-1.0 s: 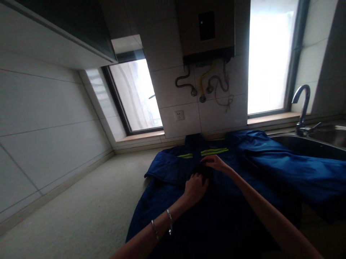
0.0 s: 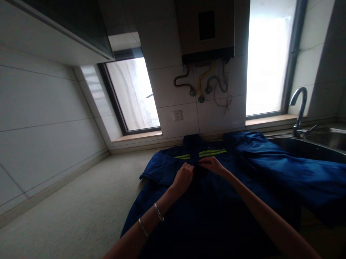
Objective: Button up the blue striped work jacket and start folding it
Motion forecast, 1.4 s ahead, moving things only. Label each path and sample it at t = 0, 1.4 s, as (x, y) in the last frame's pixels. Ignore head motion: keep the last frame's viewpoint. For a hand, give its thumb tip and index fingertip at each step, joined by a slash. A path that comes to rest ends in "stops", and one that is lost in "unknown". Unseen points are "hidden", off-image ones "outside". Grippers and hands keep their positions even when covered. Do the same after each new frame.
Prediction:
right hand: (199, 165)/(198, 164) (200, 174)/(197, 171)

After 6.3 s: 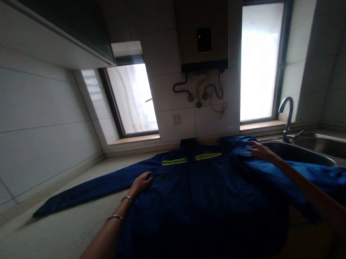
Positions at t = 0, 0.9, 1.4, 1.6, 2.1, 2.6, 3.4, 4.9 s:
left hand: (153, 178)/(152, 173) (152, 178)/(152, 173) (152, 178)/(151, 173) (151, 177)/(151, 172) (187, 169)/(185, 161) (169, 179)/(171, 178) (163, 182)/(165, 178) (180, 176)/(183, 173)

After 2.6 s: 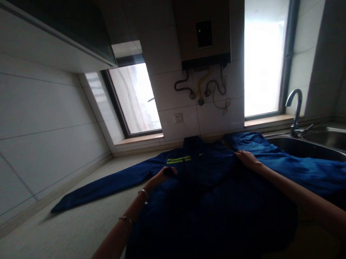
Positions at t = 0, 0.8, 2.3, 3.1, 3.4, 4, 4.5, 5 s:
left hand: (173, 176)/(175, 176) (167, 180)/(169, 176) (184, 174)/(186, 171) (194, 180)/(197, 179) (195, 183)/(198, 184) (195, 185)/(198, 187) (196, 193)/(199, 188) (194, 188)/(200, 191)
right hand: (241, 157)/(235, 155) (177, 215)/(175, 197) (203, 190)/(205, 183) (203, 193)/(195, 191) (206, 192)/(201, 190) (205, 194)/(200, 193) (203, 194)/(200, 192) (205, 192)/(201, 193)

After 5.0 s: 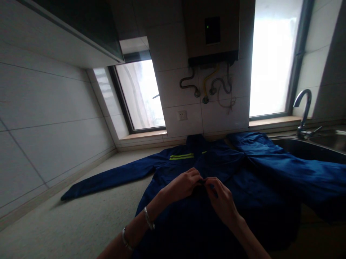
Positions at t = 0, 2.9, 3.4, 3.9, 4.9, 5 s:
blue work jacket with yellow stripes: (205, 193) (205, 189) (204, 183) (202, 182) stops
left hand: (198, 182)/(204, 185) (168, 177)/(167, 170) (189, 162)/(186, 159) (201, 160)/(196, 156) stops
right hand: (209, 186)/(205, 187) (229, 162)/(229, 155) (226, 163)/(227, 158) (220, 148)/(221, 148) (195, 144)/(197, 143) (196, 145)/(198, 143)

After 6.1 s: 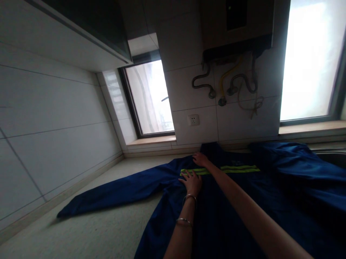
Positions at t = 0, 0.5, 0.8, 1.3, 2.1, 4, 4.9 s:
blue work jacket with yellow stripes: (220, 207) (220, 208) (220, 210) (220, 212) (220, 209) (226, 219) (228, 221)
left hand: (199, 176)/(193, 171) (199, 176)/(192, 171) (199, 176)/(192, 171) (199, 176)/(193, 171) (200, 175)/(192, 171) (208, 164)/(205, 171) (205, 165)/(205, 164)

